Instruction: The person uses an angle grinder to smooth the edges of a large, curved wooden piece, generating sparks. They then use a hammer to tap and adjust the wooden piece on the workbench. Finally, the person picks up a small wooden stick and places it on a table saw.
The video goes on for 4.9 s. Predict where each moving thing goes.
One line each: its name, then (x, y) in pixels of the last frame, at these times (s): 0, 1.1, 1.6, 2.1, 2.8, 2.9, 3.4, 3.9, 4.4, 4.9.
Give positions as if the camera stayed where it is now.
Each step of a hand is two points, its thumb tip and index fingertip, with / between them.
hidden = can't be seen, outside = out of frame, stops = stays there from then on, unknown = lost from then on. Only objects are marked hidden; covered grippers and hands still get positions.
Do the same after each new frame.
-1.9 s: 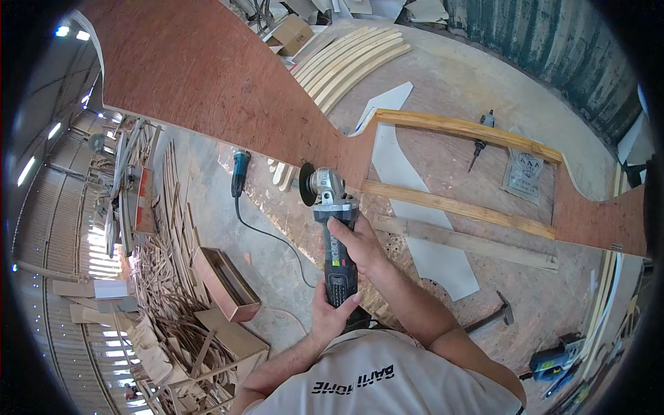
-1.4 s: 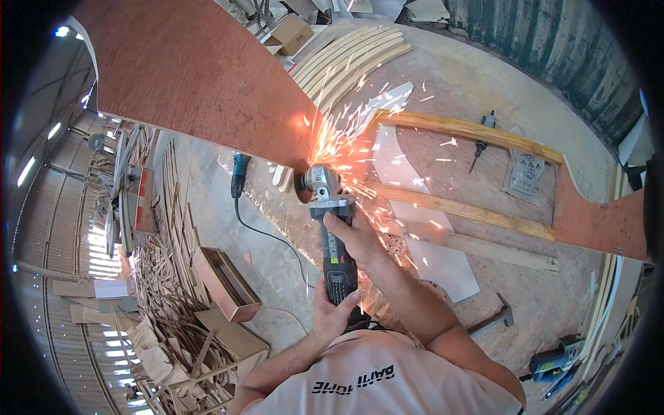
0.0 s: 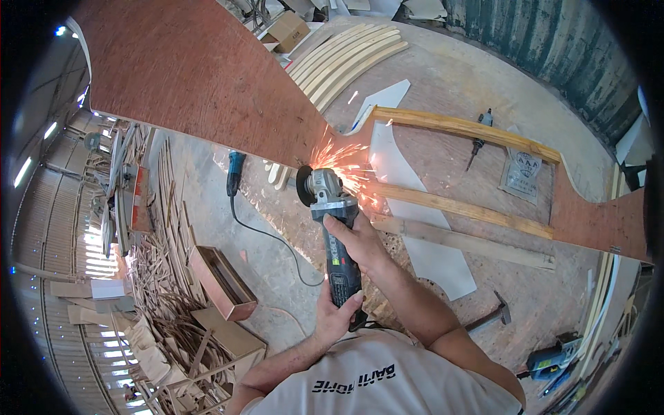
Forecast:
black angle grinder: (336, 239) (343, 235) (332, 242) (452, 291) (510, 398) (501, 411) (518, 384) (533, 346) (560, 329) (572, 328)
curved plywood frame with two rails: (456, 207) (456, 207) (456, 207) (456, 207) (456, 207) (456, 207) (448, 211) (434, 209) stops
left hand: (361, 295)/(348, 280) (358, 292)/(345, 284) (351, 294)/(341, 281) (415, 330)/(416, 319) (470, 281)/(479, 262) (479, 238)/(478, 214) (433, 216)/(437, 199) (494, 368)/(498, 358) (540, 375)/(539, 360) (549, 384)/(548, 360)
right hand: (325, 221)/(326, 212) (340, 216)/(335, 217) (325, 219)/(329, 212) (453, 280)/(456, 276) (519, 395)/(526, 390) (517, 408)/(521, 401) (527, 392)/(522, 372) (559, 337)/(547, 321) (584, 309)/(563, 300) (594, 318)/(572, 306)

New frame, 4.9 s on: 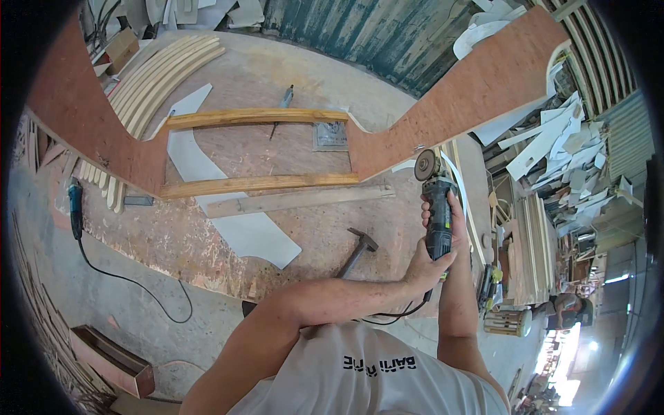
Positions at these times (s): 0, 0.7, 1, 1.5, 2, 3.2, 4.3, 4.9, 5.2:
left hand: (453, 253)/(435, 243) (461, 251)/(443, 238) (459, 250)/(442, 237) (453, 257)/(435, 240) (452, 251)/(436, 235) (442, 251)/(429, 235) (439, 253)/(429, 236) stops

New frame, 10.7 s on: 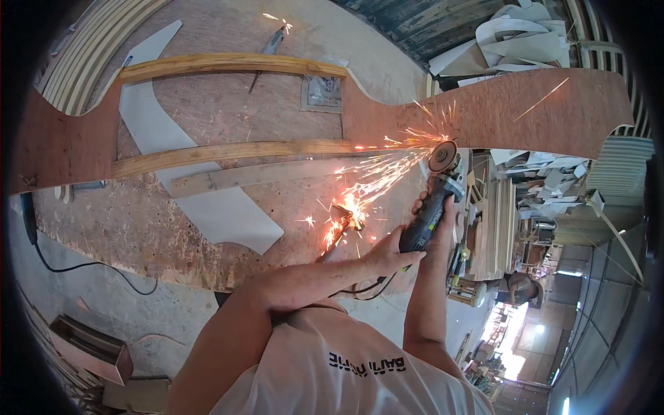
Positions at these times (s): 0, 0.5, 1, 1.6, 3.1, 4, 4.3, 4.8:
black angle grinder: (432, 202) (428, 203) (435, 201) (432, 199) (431, 199) (429, 203) (420, 231) (418, 281)
left hand: (420, 256)/(413, 234) (419, 259)/(409, 233) (425, 257)/(416, 233) (421, 252)/(413, 227) (419, 251)/(415, 227) (417, 252)/(414, 229) (404, 278)/(401, 251) (395, 305)/(403, 266)
right hand: (453, 196)/(430, 187) (452, 197)/(428, 188) (462, 195)/(434, 187) (457, 193)/(431, 183) (457, 194)/(434, 181) (456, 194)/(433, 183) (446, 217)/(423, 211) (440, 236)/(424, 231)

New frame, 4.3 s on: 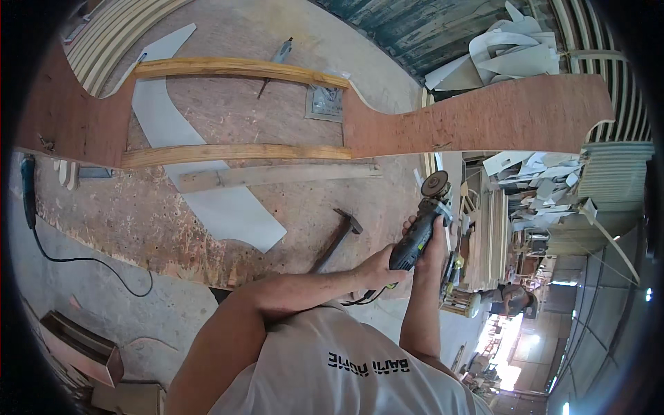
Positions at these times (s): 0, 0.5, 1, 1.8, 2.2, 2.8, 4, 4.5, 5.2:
black angle grinder: (420, 226) (415, 259) (399, 277) (409, 388) (410, 394) (437, 292) (437, 285) stops
curved plywood frame with two rails: (237, 151) (237, 151) (237, 151) (237, 151) (237, 151) (237, 151) (237, 151) (237, 151) (228, 171)
claw hammer: (334, 243) (334, 243) (334, 243) (334, 243) (334, 243) (334, 243) (324, 245) (248, 254) (94, 233)
left hand: (405, 276)/(400, 251) (397, 301)/(403, 263) (371, 310)/(382, 278) (369, 391)/(366, 381) (367, 394)/(383, 379) (297, 331)/(287, 324) (165, 311)/(156, 303) unknown
right hand: (443, 217)/(421, 213) (437, 236)/(422, 233) (411, 244)/(396, 243) (416, 362)/(400, 351) (404, 377)/(398, 378) (424, 292)/(426, 291) (323, 241)/(332, 239) (242, 245)/(241, 241) (77, 233)/(83, 230)

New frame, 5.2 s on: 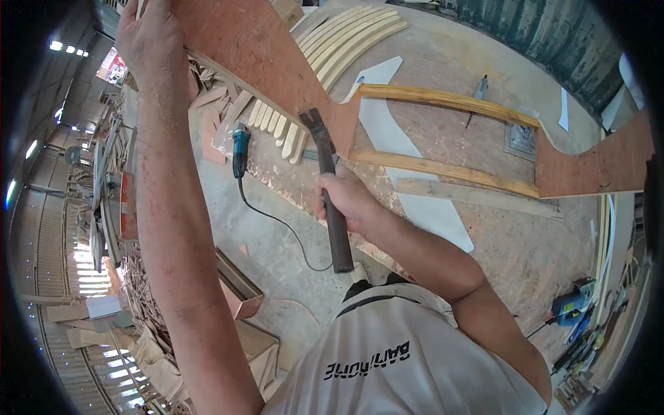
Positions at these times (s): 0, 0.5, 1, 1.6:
claw hammer: (330, 189) (344, 176) (331, 208) (337, 185)
right hand: (315, 184)/(318, 185) (331, 169)/(333, 164) (322, 197)/(324, 199) (324, 172)/(328, 172)

